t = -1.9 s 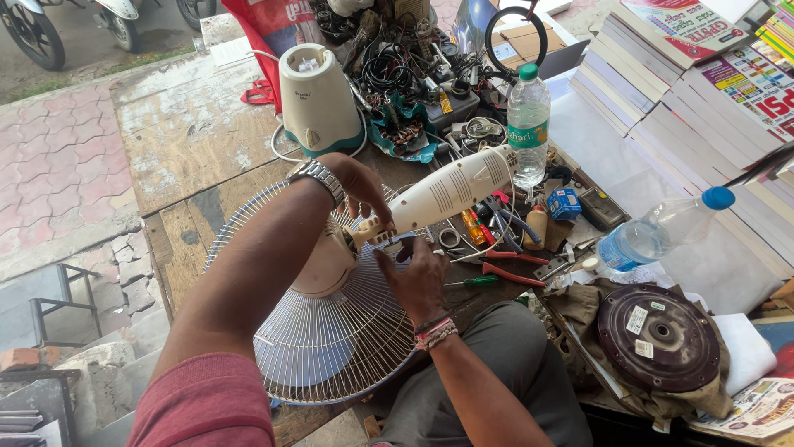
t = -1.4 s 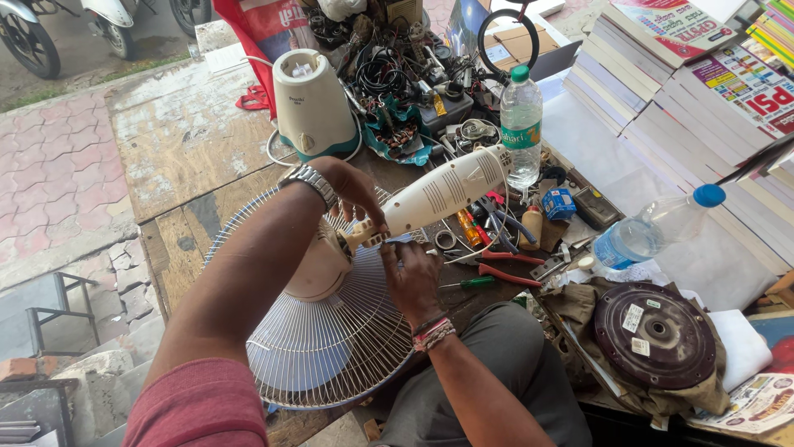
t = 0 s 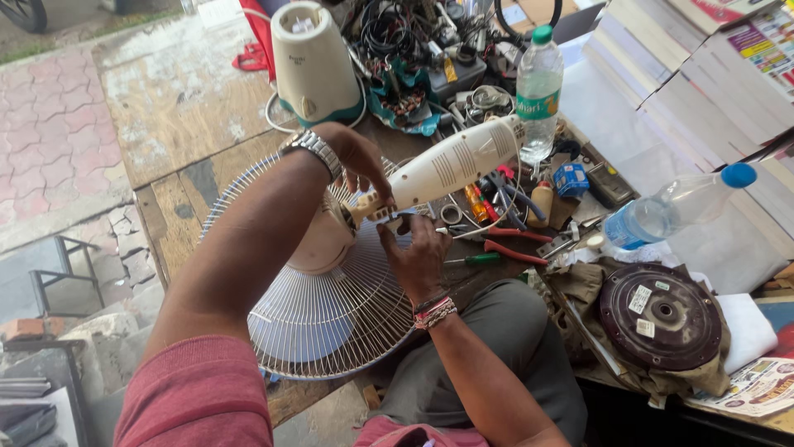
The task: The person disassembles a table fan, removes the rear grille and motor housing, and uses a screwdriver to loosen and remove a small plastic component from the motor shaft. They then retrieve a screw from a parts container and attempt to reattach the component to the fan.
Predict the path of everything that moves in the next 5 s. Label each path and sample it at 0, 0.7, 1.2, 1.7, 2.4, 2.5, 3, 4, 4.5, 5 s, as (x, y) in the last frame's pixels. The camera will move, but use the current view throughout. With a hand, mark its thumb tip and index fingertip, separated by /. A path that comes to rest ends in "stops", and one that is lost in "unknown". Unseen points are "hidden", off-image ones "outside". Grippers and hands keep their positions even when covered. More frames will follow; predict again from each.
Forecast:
white table fan with blue blades: (340, 242) (337, 243) (335, 253) (331, 254) (336, 241) (334, 241) (333, 239) (309, 192) (299, 205) (301, 205)
metal bolt from the fan neck: (392, 215) (393, 222) (465, 232) hidden hidden hidden hidden hidden hidden hidden
left hand: (392, 204)/(381, 192) (390, 204)/(381, 194) (385, 205)/(374, 204) (385, 207)/(373, 205) (377, 148)/(367, 119) (372, 182)/(355, 144) (320, 180)/(307, 171) (287, 90)/(270, 97) (164, 192)/(135, 184) (144, 220)/(168, 202)
right hand: (381, 228)/(402, 221) (384, 240)/(403, 231) (459, 233)/(473, 231) (540, 227)/(543, 228) (442, 245)/(426, 249) (447, 240)/(420, 247) (450, 256)/(408, 259) (417, 259)/(384, 259) (414, 241)/(416, 227) (392, 213)/(399, 189)

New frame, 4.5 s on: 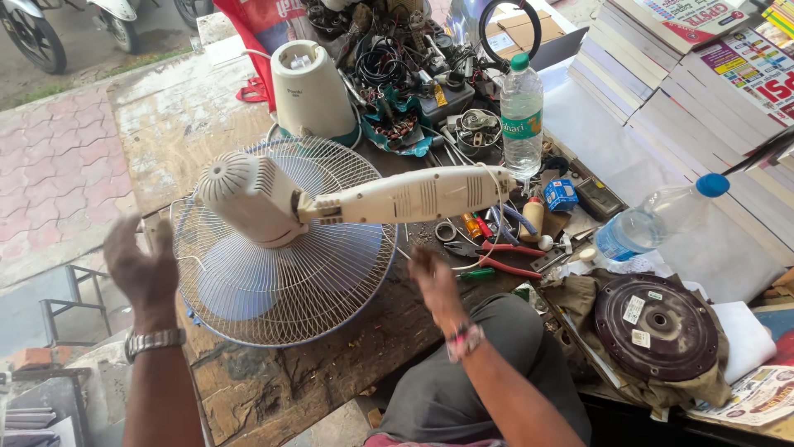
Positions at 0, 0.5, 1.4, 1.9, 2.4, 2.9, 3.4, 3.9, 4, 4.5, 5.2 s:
white table fan with blue blades: (295, 226) (297, 226) (322, 208) (318, 178) (310, 168) (310, 178) stops
left hand: (167, 217)/(140, 210) (148, 244)/(171, 226) (125, 159)/(132, 147) (172, 88)/(177, 91) (149, 92)/(157, 87) (156, 113)/(157, 118) (161, 113)/(162, 116) (162, 114)/(163, 119) (161, 116)/(163, 121) (150, 123)/(152, 123) (159, 124)/(162, 119)
right hand: (407, 258)/(410, 245) (384, 231)/(392, 208) (428, 248)/(402, 250) (462, 240)/(489, 190) (461, 232)/(469, 175) (463, 238)/(470, 181) (481, 235)/(481, 179) (477, 235)/(478, 181) (474, 233)/(478, 181) (455, 235)/(463, 181) (461, 236)/(468, 180)

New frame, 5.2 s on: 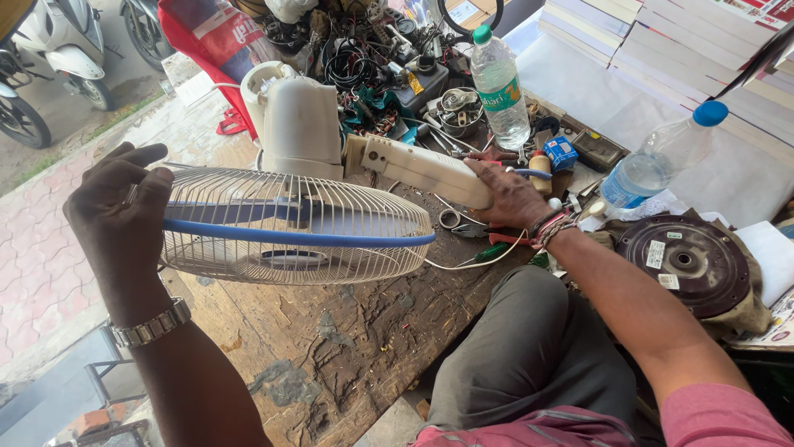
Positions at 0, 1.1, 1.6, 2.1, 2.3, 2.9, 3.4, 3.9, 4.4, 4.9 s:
white table fan with blue blades: (318, 196) (321, 196) (320, 192) (319, 192) (320, 196) (335, 259) (323, 252) stops
left hand: (162, 179)/(163, 173) (165, 170)/(164, 168) (165, 165)/(162, 165) (163, 159)/(161, 165) (167, 171)/(166, 176) (207, 353)/(202, 343) (347, 363)/(343, 356) (445, 373)/(440, 352) (454, 365)/(445, 329) (442, 361)/(431, 325)
right hand: (473, 216)/(468, 159) (486, 204)/(499, 159) (469, 254)/(467, 243) (464, 258)/(463, 249) (457, 253)/(456, 235) (437, 268)/(425, 251) (436, 278)/(442, 249) (492, 336)/(487, 320) (553, 309)/(551, 293) (451, 309)/(453, 283)

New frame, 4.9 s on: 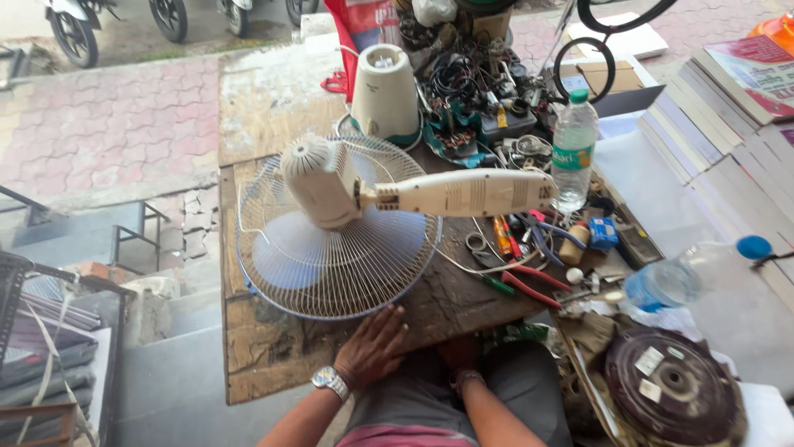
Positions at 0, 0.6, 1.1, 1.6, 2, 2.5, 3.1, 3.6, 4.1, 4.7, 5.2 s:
clear plastic parts box: hidden hidden hidden hidden hidden hidden (451, 357) (473, 380) outside (505, 365) (467, 371)
translucent plastic box lid: hidden hidden hidden hidden hidden hidden (452, 355) (473, 378) outside (508, 366) (470, 368)
left hand: (399, 362)/(406, 325) (399, 363)/(397, 329) (400, 362)/(397, 331) (399, 363)/(397, 332) (400, 362)/(399, 331) (401, 362)/(398, 331) (399, 365)/(397, 335) (400, 369)/(397, 338) (401, 369)/(397, 338) (402, 370)/(396, 329) (396, 367)/(391, 333)
right hand: (429, 323)/(442, 302) (415, 303)/(426, 285) (425, 293)/(435, 277) (421, 301)/(428, 285) (409, 287)/(410, 274) (441, 311)/(427, 305) (454, 341)/(440, 332) (490, 395)/(493, 382) outside (547, 417)/(535, 390) (502, 436)/(500, 402)

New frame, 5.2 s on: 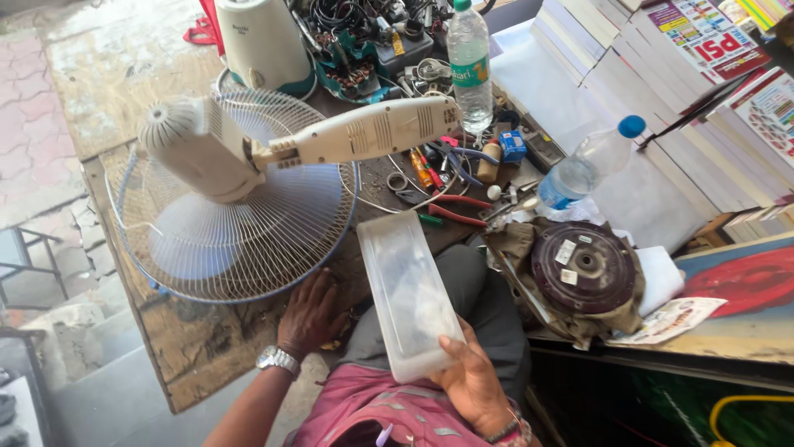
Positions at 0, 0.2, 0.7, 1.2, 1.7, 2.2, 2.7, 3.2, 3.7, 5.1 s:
clear plastic parts box: (409, 296) (416, 296) (398, 276) (408, 285) (408, 285) (401, 283) stops
translucent plastic box lid: (409, 292) (415, 293) (398, 271) (655, 273) (616, 293) stops
small plastic bag of white parts: hidden hidden hidden (432, 309) (432, 309) (426, 307) (415, 323) (436, 334) (422, 336) (422, 336)
left hand: (346, 314)/(333, 283) (344, 316)/(333, 286) (344, 319)/(333, 291) (343, 321)/(332, 294) (359, 317)/(354, 294) (385, 323)/(383, 295) (389, 316)/(386, 293) (386, 320)/(385, 297) (384, 324)/(387, 296) (373, 327)/(387, 297)
right hand: (448, 341)/(444, 314) (455, 337)/(460, 314) (400, 354)/(406, 292) (560, 311)/(625, 295) (492, 305)/(504, 283) (442, 333)/(442, 313) (407, 320)/(411, 284) (426, 349)/(437, 338) (413, 315)/(414, 293) (396, 307)/(398, 290)

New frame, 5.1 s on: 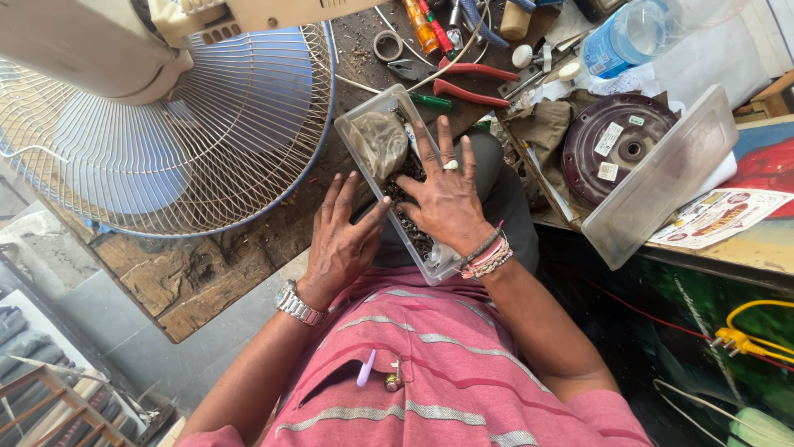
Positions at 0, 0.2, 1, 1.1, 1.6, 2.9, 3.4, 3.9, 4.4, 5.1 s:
white table fan with blue blades: (161, 82) (161, 82) (161, 82) (161, 82) (161, 82) hidden hidden hidden (201, 73) (209, 73)
small replacement screw: hidden hidden hidden (407, 193) (419, 182) hidden (398, 191) (378, 133) (290, 32) (278, 2)
right hand: (401, 209)/(401, 189) (412, 221)/(413, 206) (412, 200)/(408, 196) (415, 198)/(412, 191) (425, 196)/(427, 182) (412, 187)/(417, 194) (403, 193)/(403, 188) (386, 147)/(381, 128) (306, 54)/(304, 39) (313, 17)/(301, 6)

